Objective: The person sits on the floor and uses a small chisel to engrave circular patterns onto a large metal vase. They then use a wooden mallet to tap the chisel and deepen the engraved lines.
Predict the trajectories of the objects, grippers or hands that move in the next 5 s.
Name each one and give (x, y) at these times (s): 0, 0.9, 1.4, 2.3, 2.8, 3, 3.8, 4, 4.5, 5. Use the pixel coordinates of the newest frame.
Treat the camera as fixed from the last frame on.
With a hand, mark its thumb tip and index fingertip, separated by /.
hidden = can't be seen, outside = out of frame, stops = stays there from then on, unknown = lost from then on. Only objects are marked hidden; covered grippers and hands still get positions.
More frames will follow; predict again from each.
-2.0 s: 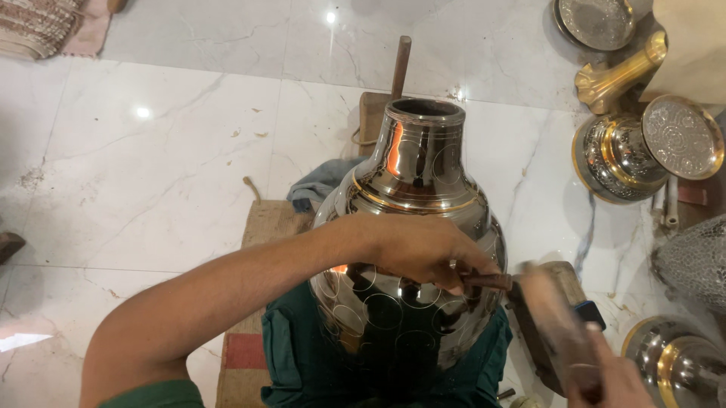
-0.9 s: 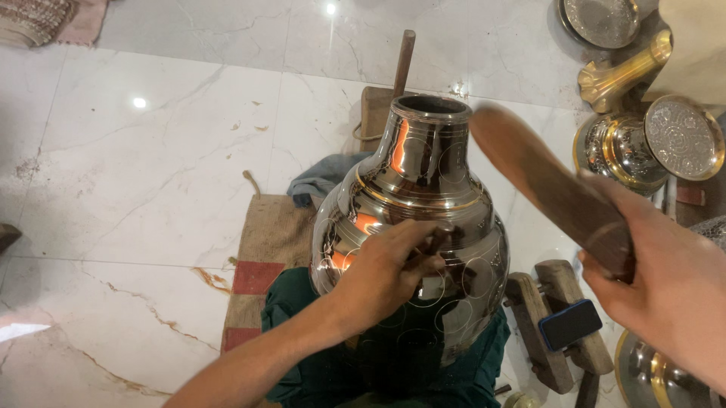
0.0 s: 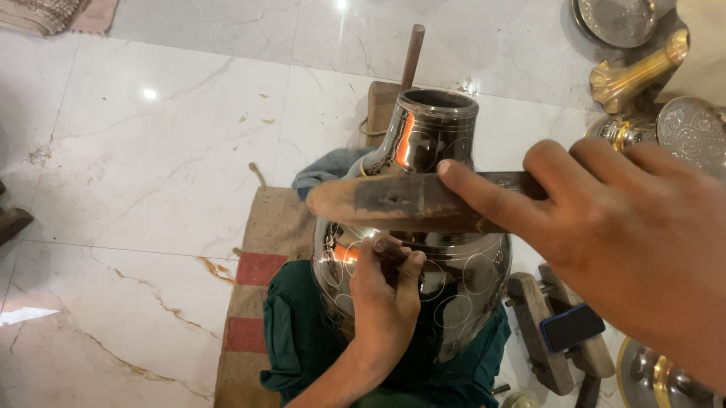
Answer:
flat wooden mallet: (442, 201) (477, 187) (642, 233) (548, 300) (570, 289) (568, 283) (412, 253) (466, 260) (450, 170) (534, 208)
small metal chisel: (389, 250) (415, 236) (470, 248) (472, 259) (474, 263) (471, 263) (405, 285) (389, 290) (390, 257) (427, 248)
left hand: (418, 254)/(401, 247) (433, 254)/(424, 232) (463, 272)/(481, 243) (457, 281)/(489, 247) (455, 283)/(482, 259) (453, 283)/(479, 257) (415, 271)/(400, 264) (419, 270)/(404, 261) (415, 260)/(399, 249) (438, 265)/(437, 240)
right hand: (557, 210)/(463, 172) (569, 221)/(518, 159) (598, 300)/(619, 241) (562, 354)/(581, 288) (581, 333)/(612, 287) (576, 331)/(603, 274) (538, 274)/(463, 223) (576, 288)/(511, 234) (535, 263)/(504, 189) (608, 257)/(582, 181)

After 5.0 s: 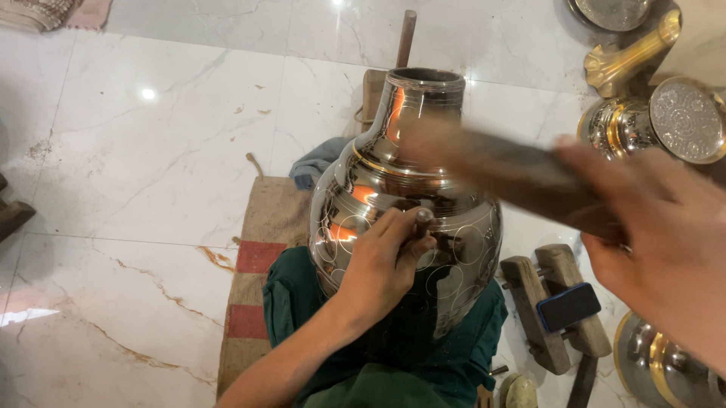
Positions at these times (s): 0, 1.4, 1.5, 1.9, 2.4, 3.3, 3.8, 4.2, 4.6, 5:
flat wooden mallet: (522, 181) (596, 334) (570, 320) (556, 305) (558, 266) (436, 176) (436, 255) (534, 232) (382, 191) (432, 165)
small metal chisel: (419, 224) (481, 217) (474, 206) (477, 246) (467, 236) (390, 232) (387, 236) (385, 239) (384, 248) (393, 229)
left hand: (430, 241)/(428, 216) (466, 252)/(495, 231) (466, 240)/(488, 199) (455, 264)/(474, 252) (452, 256)/(474, 236) (413, 239)/(400, 224) (398, 257)/(388, 248) (418, 239)/(399, 228) (410, 240)/(393, 230) (416, 236)/(407, 222)
right hand: (594, 226)/(566, 151) (541, 343)/(607, 338) (537, 348)/(597, 323) (567, 353)/(603, 300) (572, 314)/(603, 267) (541, 222)/(476, 160) (529, 272)/(461, 228) (612, 253)/(537, 210) (519, 205)/(436, 165) (534, 211)/(473, 158)

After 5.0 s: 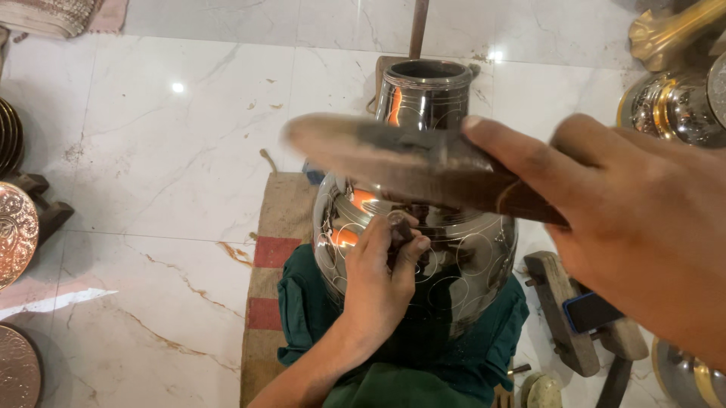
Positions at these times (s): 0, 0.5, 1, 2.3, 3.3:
flat wooden mallet: (437, 168) (563, 216) (658, 302) (505, 301) (446, 375)
small metal chisel: (399, 232) (452, 225) (483, 264) (485, 263) hidden
left hand: (423, 239)/(413, 225) (454, 248)/(461, 220) (466, 282)/(495, 260) (453, 272)/(499, 251) (418, 275)/(417, 261)
right hand: (549, 217)/(480, 160) (628, 259)/(588, 198) (573, 321)/(654, 306) (510, 339)/(542, 297) (550, 354)/(494, 343)

